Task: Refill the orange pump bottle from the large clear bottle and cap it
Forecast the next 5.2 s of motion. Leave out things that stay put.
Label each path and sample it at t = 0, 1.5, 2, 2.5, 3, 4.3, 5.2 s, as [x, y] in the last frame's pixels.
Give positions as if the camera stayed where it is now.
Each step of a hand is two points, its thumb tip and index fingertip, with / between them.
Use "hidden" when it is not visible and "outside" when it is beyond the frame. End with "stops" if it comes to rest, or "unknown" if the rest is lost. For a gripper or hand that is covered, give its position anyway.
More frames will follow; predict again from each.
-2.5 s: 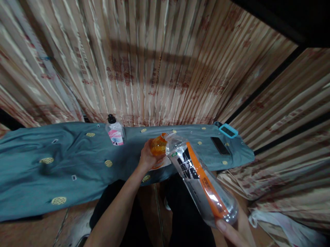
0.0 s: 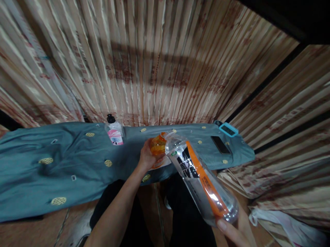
right hand: [219, 212]/[213, 186] [217, 210]/[212, 186] [217, 211]/[216, 190] [220, 210]/[217, 188] [223, 209]/[218, 185] [227, 209]/[220, 187] [223, 209]/[217, 181]

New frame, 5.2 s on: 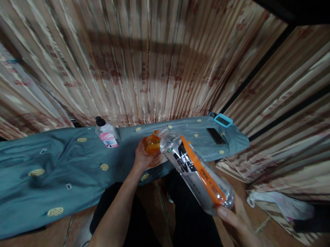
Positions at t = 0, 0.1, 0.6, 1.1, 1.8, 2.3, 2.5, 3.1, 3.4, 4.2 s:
right hand: [219, 202]/[213, 174] [219, 203]/[211, 173] [222, 215]/[209, 173] [220, 216]/[208, 174] [222, 209]/[208, 175] [221, 209]/[209, 177] stops

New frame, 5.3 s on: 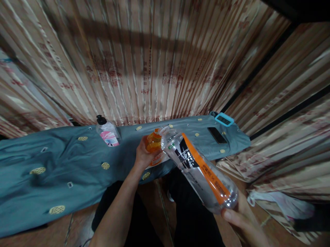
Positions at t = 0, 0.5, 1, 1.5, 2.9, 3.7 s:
right hand: [224, 205]/[212, 175] [222, 205]/[212, 173] [223, 206]/[213, 172] [223, 206]/[213, 171] [222, 219]/[208, 177] [223, 207]/[210, 182]

